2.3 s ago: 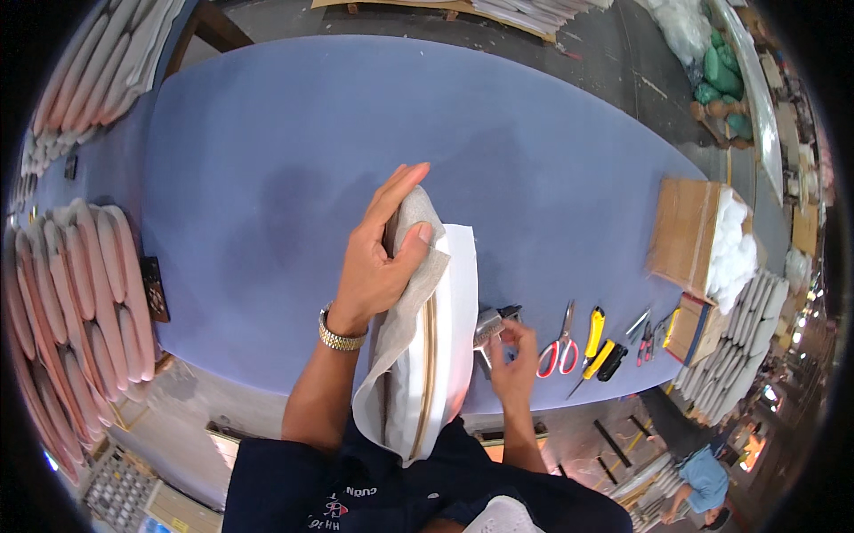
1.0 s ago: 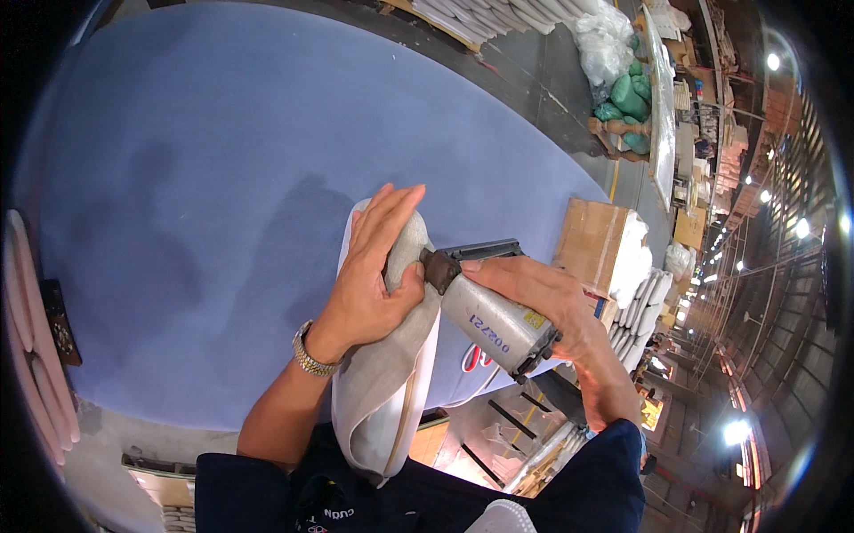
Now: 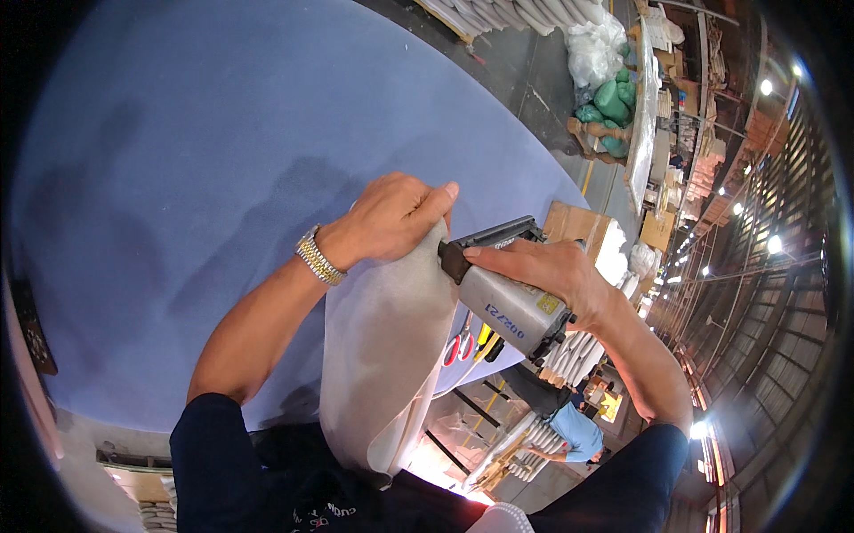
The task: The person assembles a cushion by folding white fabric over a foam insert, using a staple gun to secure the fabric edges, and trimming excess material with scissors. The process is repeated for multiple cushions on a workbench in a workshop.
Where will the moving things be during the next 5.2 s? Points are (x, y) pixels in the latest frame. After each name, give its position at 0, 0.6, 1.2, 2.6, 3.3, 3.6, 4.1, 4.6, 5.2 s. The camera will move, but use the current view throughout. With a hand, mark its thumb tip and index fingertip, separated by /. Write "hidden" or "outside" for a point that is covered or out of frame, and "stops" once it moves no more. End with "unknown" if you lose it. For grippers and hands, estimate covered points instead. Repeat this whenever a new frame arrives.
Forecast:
grey fabric-covered cushion: (387, 340) (384, 334) (383, 357) outside (371, 404) (374, 415) (393, 472) outside outside
silver pneumatic staple gun: (507, 290) (499, 299) (488, 296) (414, 383) stops
red and white scissors: (460, 340) (460, 340) (460, 340) (460, 340) (460, 340) (460, 340) (460, 340) (460, 340) (451, 308)
left hand: (461, 187)/(433, 232) (447, 188)/(420, 236) (439, 184)/(430, 224) outside (320, 436)/(297, 439) (319, 436)/(291, 437) (286, 513)/(271, 520) outside outside
right hand: (506, 319)/(469, 249) (491, 321)/(453, 240) (488, 340)/(472, 248) (343, 434)/(359, 433) (378, 411)/(351, 419) (338, 447)/(342, 448) (337, 524)/(339, 520) outside (442, 321)/(457, 307)

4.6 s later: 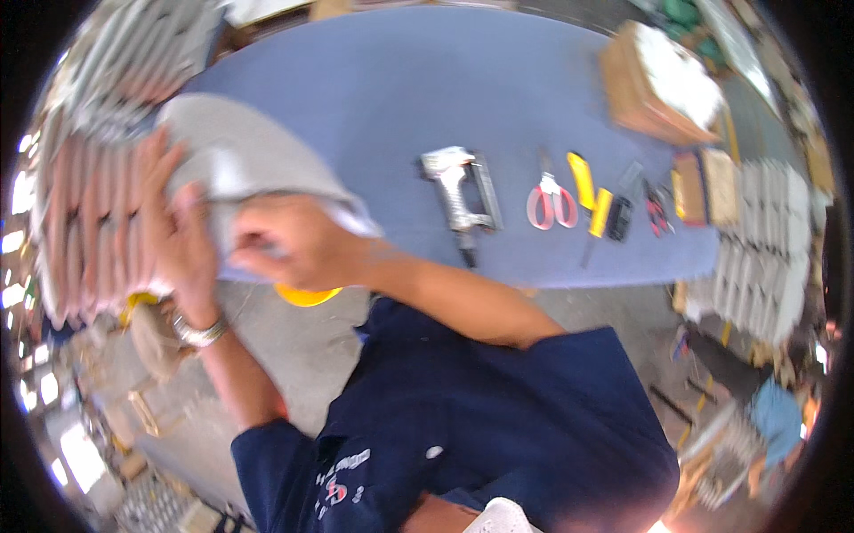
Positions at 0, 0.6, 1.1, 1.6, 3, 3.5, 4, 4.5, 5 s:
grey fabric-covered cushion: (254, 167) (241, 188) (249, 169) (247, 173) (251, 165) (254, 164) (252, 168) (239, 178) (230, 188)
red and white scissors: (548, 196) (554, 192) (558, 190) (389, 159) (279, 202) (280, 186) (284, 193) (278, 205) (275, 223)
left hand: (191, 178)/(182, 146) (239, 178)/(152, 119) (246, 168)/(162, 102) (204, 173)/(180, 138) (210, 168)/(200, 146) (235, 162)/(204, 151) (227, 178)/(208, 171) (228, 205)/(197, 189) (219, 212)/(200, 209)
right hand: (236, 264)/(247, 249) (556, 215)/(568, 197) (559, 205)/(572, 181) (375, 176)/(376, 144) (276, 224)/(298, 192) (282, 197)/(292, 196) (282, 217)/(306, 200) (280, 223)/(297, 222) (276, 248)/(302, 230)

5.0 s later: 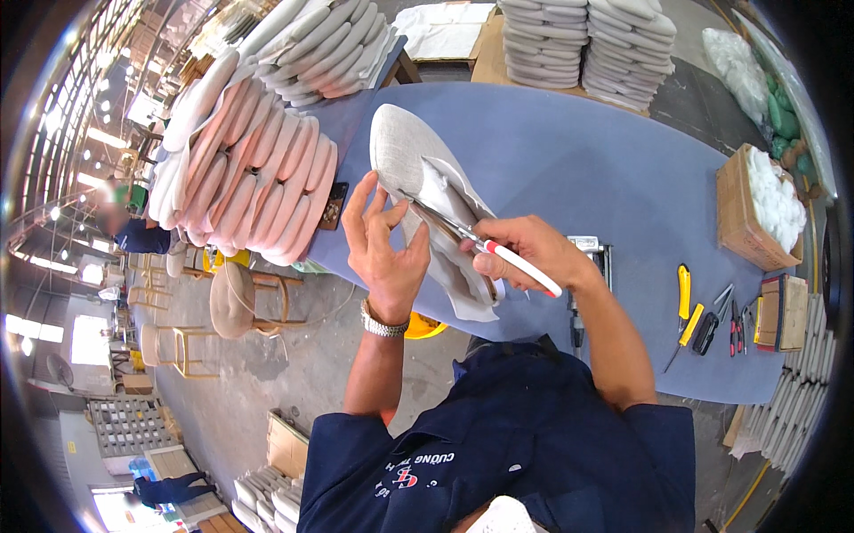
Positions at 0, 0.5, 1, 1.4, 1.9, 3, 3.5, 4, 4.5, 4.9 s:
grey fabric-covered cushion: (431, 200) (433, 204) (427, 209) (424, 211) (423, 213) (426, 217) (424, 211) (421, 215) (420, 215) (411, 217)
red and white scissors: (480, 243) (474, 251) (474, 256) (469, 253) (464, 249) (461, 249) (457, 242) (454, 247) (455, 248) (541, 281)
left hand: (410, 215)/(401, 205) (421, 220)/(406, 213) (408, 220)/(394, 208) (398, 214)/(386, 213) (389, 221)/(384, 220) (383, 222)/(375, 220) (382, 219)/(375, 216) (368, 224)/(362, 222) (372, 225)/(366, 221) (358, 225)/(351, 219)
right hand: (468, 262)/(476, 260) (455, 280)/(469, 259) (451, 281)/(471, 267) (456, 271)/(467, 270) (455, 270)/(458, 262) (448, 268)/(460, 261) (437, 268)/(456, 255) (441, 269)/(451, 262) (435, 275)/(452, 259) (518, 292)/(523, 253)

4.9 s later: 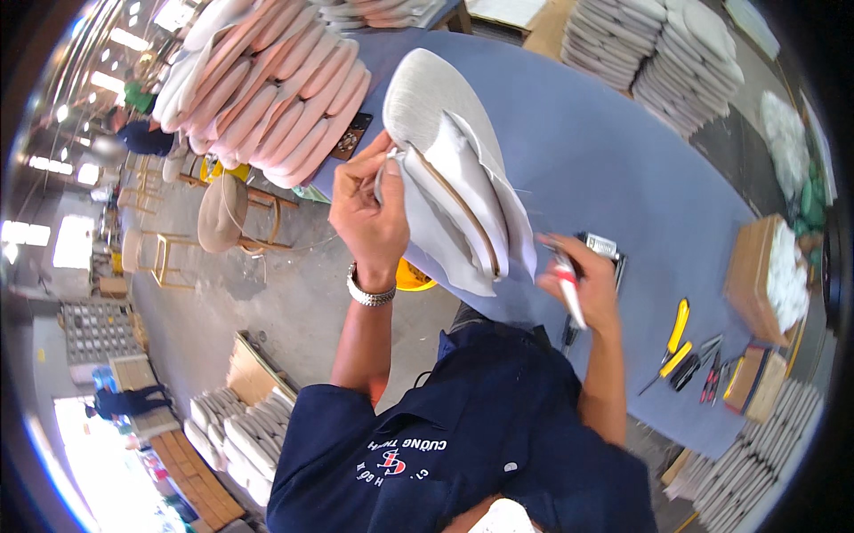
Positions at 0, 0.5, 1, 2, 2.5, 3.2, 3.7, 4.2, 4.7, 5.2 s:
grey fabric-covered cushion: (454, 171) (467, 175) (476, 200) (488, 214) (414, 211) (449, 237) (500, 176) (546, 184) (527, 182) (527, 178)
red and white scissors: (566, 277) (646, 319) stops
left hand: (392, 163)/(386, 156) (441, 157)/(434, 152) (471, 207)/(473, 197) (402, 278)/(395, 278) (348, 167)/(389, 134) (417, 290)/(370, 249) (472, 259)/(427, 229) (509, 270)/(487, 242) (497, 248)/(471, 232) (486, 249)/(467, 227)
right hand: (536, 279)/(551, 241) (650, 289)/(667, 269) (451, 137)/(434, 114) (554, 146)/(515, 141) (438, 242)/(425, 171) (545, 216)/(494, 247) (538, 162)/(534, 151) (523, 247)/(520, 248) (496, 253)/(492, 252) (594, 286)/(604, 276)

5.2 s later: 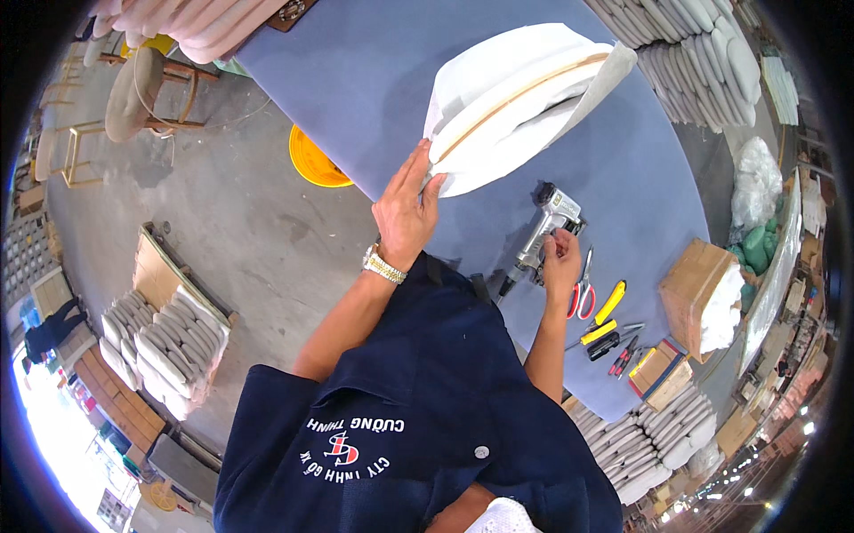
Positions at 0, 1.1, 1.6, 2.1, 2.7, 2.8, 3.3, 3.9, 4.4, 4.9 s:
grey fabric-covered cushion: (520, 109) (526, 106) (524, 108) (523, 104) (524, 110) (524, 108) (520, 104) (525, 104) (527, 106) (538, 162)
silver pneumatic staple gun: (550, 229) (528, 224) (488, 208) (491, 211) (478, 214) (477, 214) (487, 207) (486, 208) (485, 213) (558, 273)
left hand: (441, 175)/(425, 143) (447, 181)/(437, 147) (445, 188)/(441, 148) (438, 190)/(439, 148) (434, 197)/(439, 151) (432, 198)/(438, 151) (443, 189)/(427, 146) (436, 190)/(434, 150) (436, 197)/(434, 153) (486, 236)/(451, 173)
right hand: (540, 236)/(552, 228) (509, 245)/(518, 220) (479, 232)/(484, 209) (481, 238)/(487, 212) (475, 234)/(476, 208) (475, 235)/(476, 205) (476, 228)/(480, 202) (475, 235)/(479, 205) (472, 239)/(479, 211) (540, 277)/(561, 267)

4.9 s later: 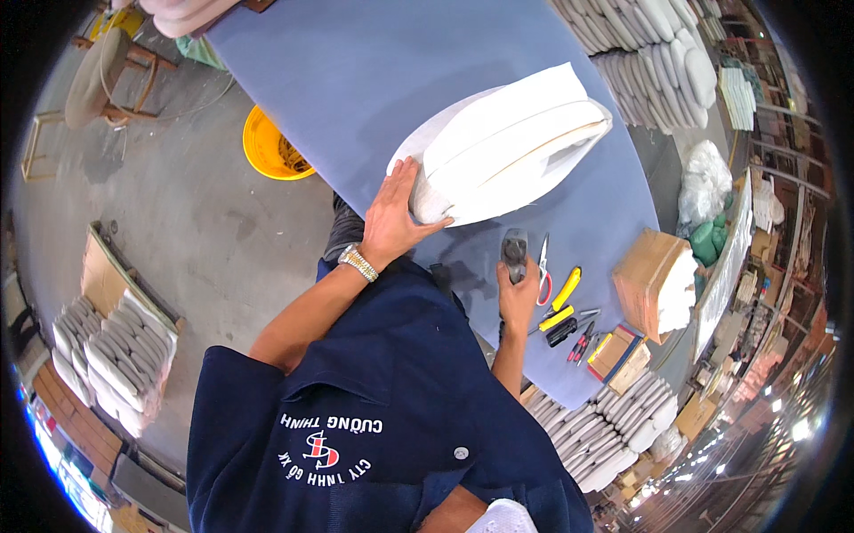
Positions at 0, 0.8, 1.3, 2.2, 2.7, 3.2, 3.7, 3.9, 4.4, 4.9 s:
grey fabric-covered cushion: (500, 149) (489, 169) (521, 165) (506, 166) (481, 163) (499, 161) (487, 133) (483, 129) (481, 117) (446, 131)
silver pneumatic staple gun: (515, 260) (491, 261) stops
left hand: (446, 221)/(413, 159) (428, 166)/(415, 145) (470, 192)/(483, 149) (474, 217)/(494, 150) (581, 131)/(568, 91) (458, 196)/(460, 136) (427, 202)/(414, 145) (433, 196)/(417, 136) (447, 176)/(432, 112) (534, 68)/(521, 26)
right hand: (499, 264)/(519, 254) (512, 202)/(502, 207) (502, 194)/(500, 186) (543, 155)/(522, 160) (550, 155)/(531, 157) (553, 154)/(534, 161) (510, 159)/(493, 151) (487, 153)/(464, 150) (470, 157)/(445, 160) (466, 153)/(448, 161)

